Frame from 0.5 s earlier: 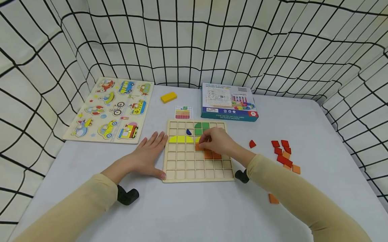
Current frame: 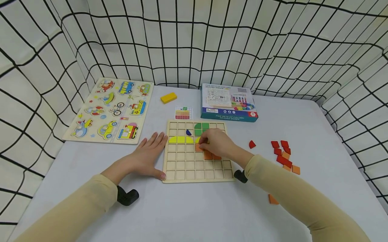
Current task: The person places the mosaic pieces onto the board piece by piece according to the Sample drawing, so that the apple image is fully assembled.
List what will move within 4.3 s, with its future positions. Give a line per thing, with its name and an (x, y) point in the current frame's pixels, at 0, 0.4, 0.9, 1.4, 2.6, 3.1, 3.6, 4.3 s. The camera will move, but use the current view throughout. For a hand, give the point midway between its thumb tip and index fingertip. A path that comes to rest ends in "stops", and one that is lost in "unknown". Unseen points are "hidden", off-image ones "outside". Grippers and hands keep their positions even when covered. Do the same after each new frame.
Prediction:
orange square tile: (286, 155) (286, 155) (286, 155) (286, 155) (238, 145) (200, 156) stops
right hand: (191, 146) (191, 147) (231, 142) (275, 154) (231, 144) (192, 152) (190, 155) (194, 158)

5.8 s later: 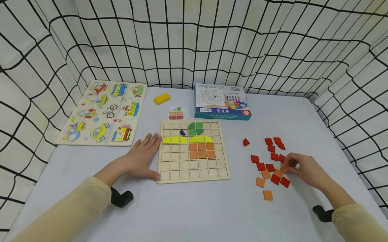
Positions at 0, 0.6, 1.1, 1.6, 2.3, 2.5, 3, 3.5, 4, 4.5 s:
orange square tile: (284, 167) (230, 148) (189, 145) (184, 147) stops
orange square tile: (289, 166) (289, 166) (289, 166) (289, 166) (289, 166) (289, 166) (289, 166) (290, 166) (289, 166) (232, 150)
right hand: (274, 168) (223, 147) (181, 144) (177, 146) (177, 147) (183, 145) (251, 147) (281, 165) (281, 166) (226, 149)

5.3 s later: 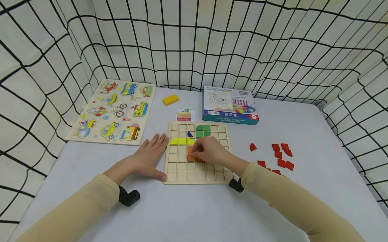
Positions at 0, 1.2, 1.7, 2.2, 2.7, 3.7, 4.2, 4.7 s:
orange square tile: (272, 180) (272, 180) (272, 180) (272, 180) (272, 181) (205, 152) (182, 149) (182, 149)
right hand: (185, 155) (188, 158) (239, 151) (264, 176) (263, 181) (195, 152) (175, 146) (175, 148)

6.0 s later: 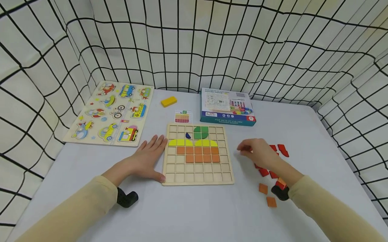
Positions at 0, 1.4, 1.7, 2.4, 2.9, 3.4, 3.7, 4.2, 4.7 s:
orange square tile: (282, 182) (268, 168) (232, 158) (180, 158) stops
right hand: (230, 152) (258, 168) (224, 158) (172, 156) (172, 157) (172, 159) (173, 160) (221, 156) (256, 185)

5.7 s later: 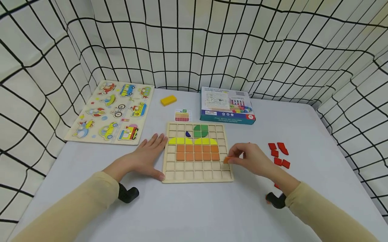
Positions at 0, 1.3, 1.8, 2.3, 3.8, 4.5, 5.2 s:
orange square tile: (227, 160) (171, 148) stops
orange square tile: (269, 200) (269, 200) (269, 200) (269, 200) (253, 187) (187, 154) (171, 156)
right hand: (220, 160) (164, 147) (164, 148) (204, 147) (246, 186) (182, 152) (164, 155)

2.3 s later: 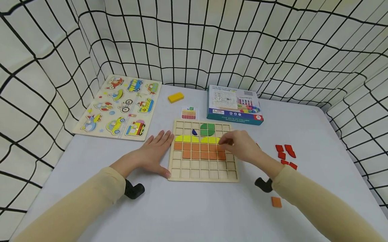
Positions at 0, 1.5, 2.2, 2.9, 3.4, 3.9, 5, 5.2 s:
orange square tile: (276, 202) (259, 189) (194, 153) (177, 154) stops
right hand: (211, 147) (251, 187) (188, 150) (170, 152) (170, 156) (178, 154) (254, 148) (254, 149)

